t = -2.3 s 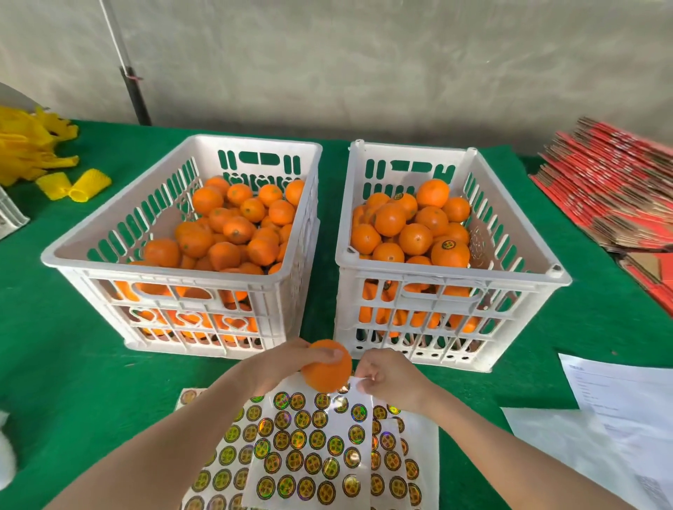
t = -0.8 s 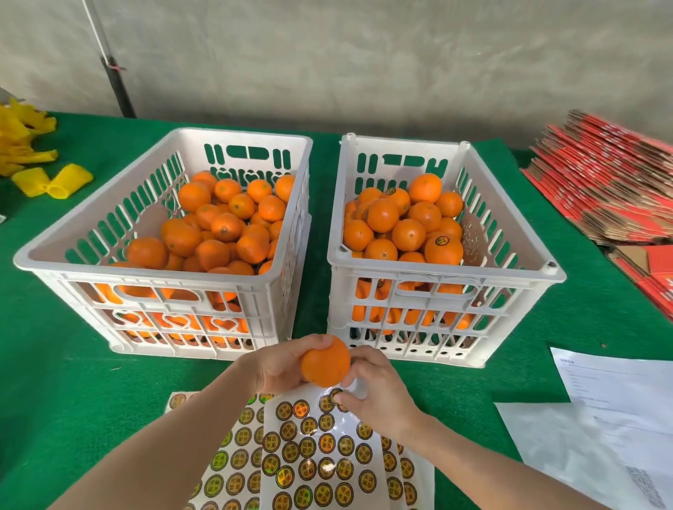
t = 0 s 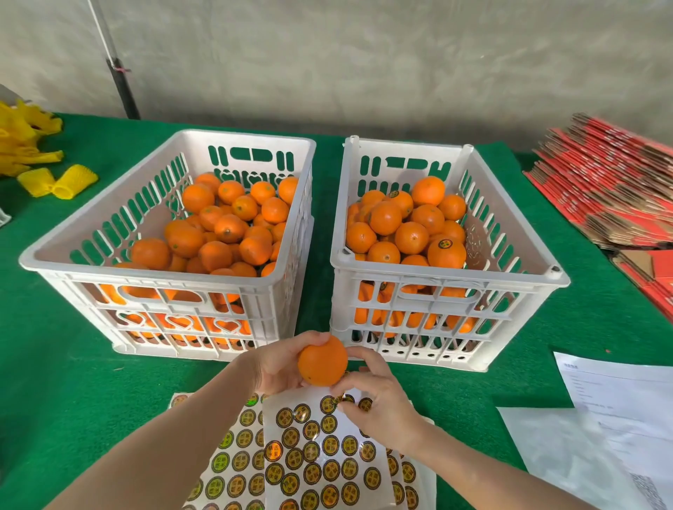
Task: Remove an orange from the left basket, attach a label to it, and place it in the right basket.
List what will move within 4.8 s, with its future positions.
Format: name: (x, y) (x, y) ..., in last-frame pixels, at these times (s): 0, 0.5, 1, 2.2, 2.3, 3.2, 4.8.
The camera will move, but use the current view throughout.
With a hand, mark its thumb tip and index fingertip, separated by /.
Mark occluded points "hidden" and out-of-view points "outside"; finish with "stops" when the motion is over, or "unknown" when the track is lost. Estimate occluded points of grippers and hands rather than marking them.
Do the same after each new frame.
orange: (322, 361) (327, 371) (314, 349) (340, 329) (331, 322) (343, 308) hidden
round gold sticker: hidden hidden (368, 362) (358, 266) (364, 303) hidden hidden
left hand: (331, 343)/(340, 355) (344, 362)/(349, 371) (316, 342)/(331, 332) (343, 326)/(349, 329) (333, 312)/(334, 316) (349, 316)/(356, 301) (218, 203)/(229, 180)
right hand: (336, 400)/(331, 395) (348, 391)/(348, 392) (371, 362)/(368, 362) (330, 362)/(350, 272) (351, 317)/(355, 284) (370, 297)/(369, 292) (244, 198)/(239, 202)

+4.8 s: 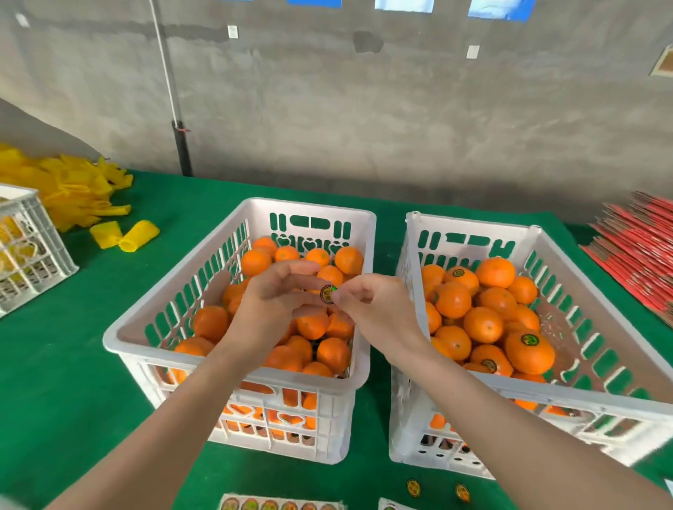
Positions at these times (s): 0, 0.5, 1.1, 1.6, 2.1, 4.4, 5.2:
orange: hidden hidden (333, 267) (406, 329) (410, 351) (426, 270) (426, 270)
orange: (312, 323) (312, 323) (312, 323) (312, 323) (312, 323) (329, 258) (393, 472)
round gold sticker: (329, 294) (333, 254) (383, 226) (458, 273) (473, 374) hidden hidden
right hand: (331, 290)/(329, 297) (341, 282)/(334, 253) (349, 256)/(377, 225) (404, 369)/(465, 276) (485, 373)/(458, 360) (406, 491)/(397, 466) (430, 496)/(432, 482)

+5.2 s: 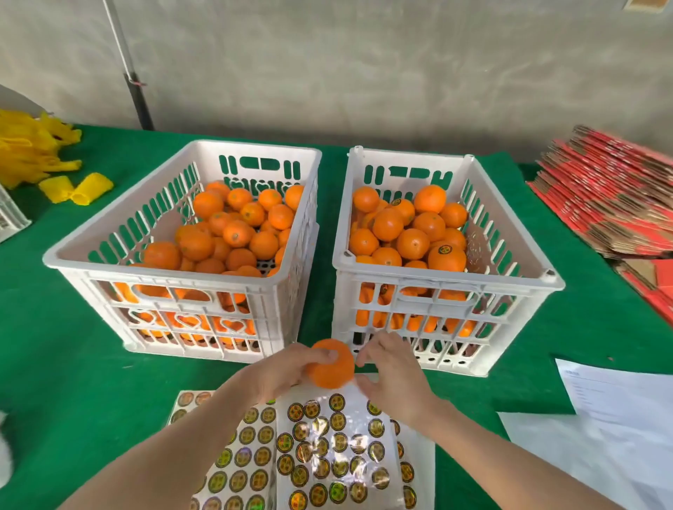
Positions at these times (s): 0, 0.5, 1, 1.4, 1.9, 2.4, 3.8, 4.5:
orange: (329, 364) (328, 355) (328, 354) (326, 370) (324, 354) (329, 347) (337, 330) (385, 200)
round gold sticker: hidden hidden hidden (350, 385) (367, 368) (370, 337) hidden (402, 208)
left hand: (341, 358)/(342, 366) (337, 349)/(340, 349) (335, 350)/(342, 351) (336, 370)/(342, 373) (325, 351)/(340, 338) (331, 342)/(340, 335) (341, 328)/(353, 305) (363, 183)/(378, 194)
right hand: (351, 372)/(354, 363) (341, 388)/(343, 397) (342, 405)/(338, 396) (353, 386)/(353, 388) (373, 371)/(366, 372) (370, 337)/(369, 342) (336, 325)/(349, 323) (359, 223)/(390, 165)

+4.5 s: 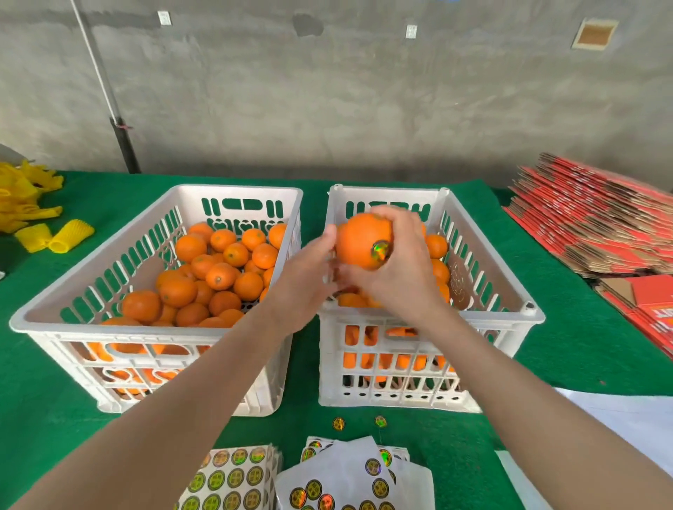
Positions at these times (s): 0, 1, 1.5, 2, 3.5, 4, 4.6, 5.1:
orange: (178, 290) (178, 290) (199, 267) (219, 246) (364, 250) hidden hidden hidden
white sheet of round stickers: (334, 486) (334, 486) (334, 486) (334, 486) (334, 486) (334, 486) outside outside
left hand: (340, 229)/(357, 237) (270, 226)/(298, 218) unknown
right hand: (339, 268)/(366, 211) (299, 243)/(298, 239) (237, 256)/(230, 233) (239, 247)/(242, 213) (348, 274)/(372, 203) (439, 303)/(443, 267) (334, 465)/(329, 426) (334, 451)/(330, 409)

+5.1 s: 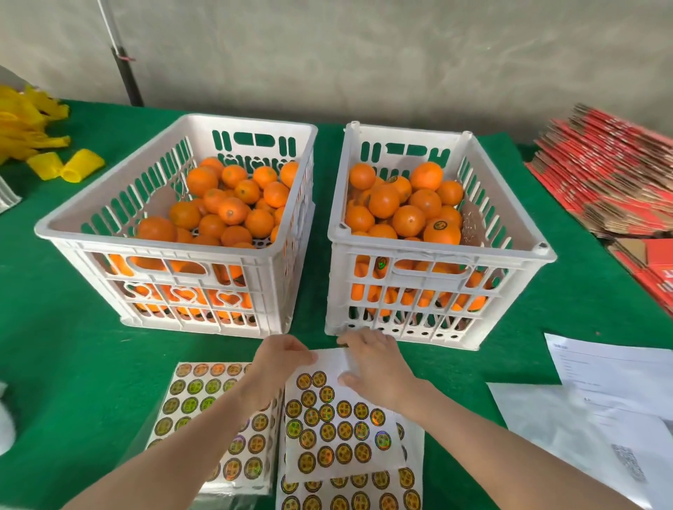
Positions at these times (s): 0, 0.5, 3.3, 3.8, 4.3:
orange: hidden hidden (240, 209) (271, 204) (289, 219)
white sheet of round stickers: (336, 419) (340, 407) hidden hidden (321, 350)
round gold sticker: hidden hidden (264, 156) (255, 188) (281, 210)
left hand: (313, 358)/(308, 362) (320, 348)/(316, 348) (230, 173)/(238, 181) (242, 150)/(273, 185) (272, 160)/(295, 207)
right hand: (337, 370)/(335, 335) (330, 360)/(338, 364) (264, 177)/(263, 154) (258, 187)/(257, 185) (276, 207)/(288, 211)

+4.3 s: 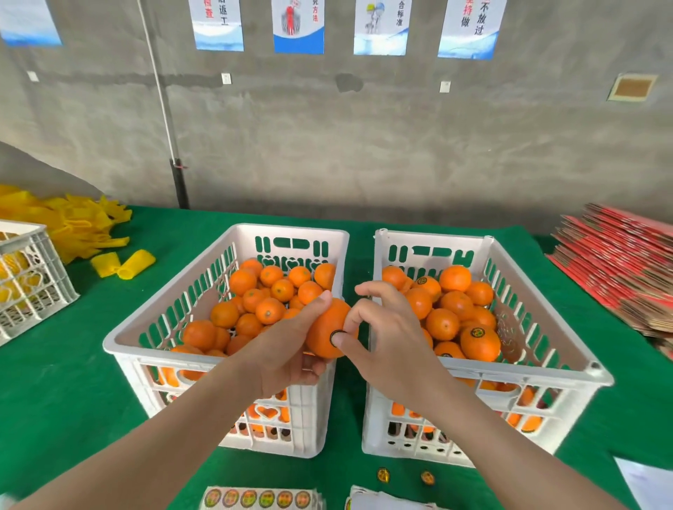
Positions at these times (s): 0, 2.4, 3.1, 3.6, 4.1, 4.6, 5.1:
orange: (330, 328) (496, 312) stops
orange: hidden (293, 279) (356, 298) (360, 298) (368, 305) (374, 305) (396, 315)
round gold sticker: hidden (340, 271) (364, 285) (390, 301) (382, 309) (379, 310) (400, 321)
left hand: (332, 295)/(345, 328) (301, 306)/(297, 264) (359, 286)/(362, 276) (372, 294)/(357, 264) (373, 293)/(365, 268) (383, 296)/(373, 271) (375, 287)/(390, 286)
right hand: (332, 334)/(345, 340) (334, 283)/(328, 260) (363, 315)/(356, 267) (393, 294)/(402, 264) (380, 294)/(392, 276) (373, 299)/(384, 280) (368, 339)/(390, 284)

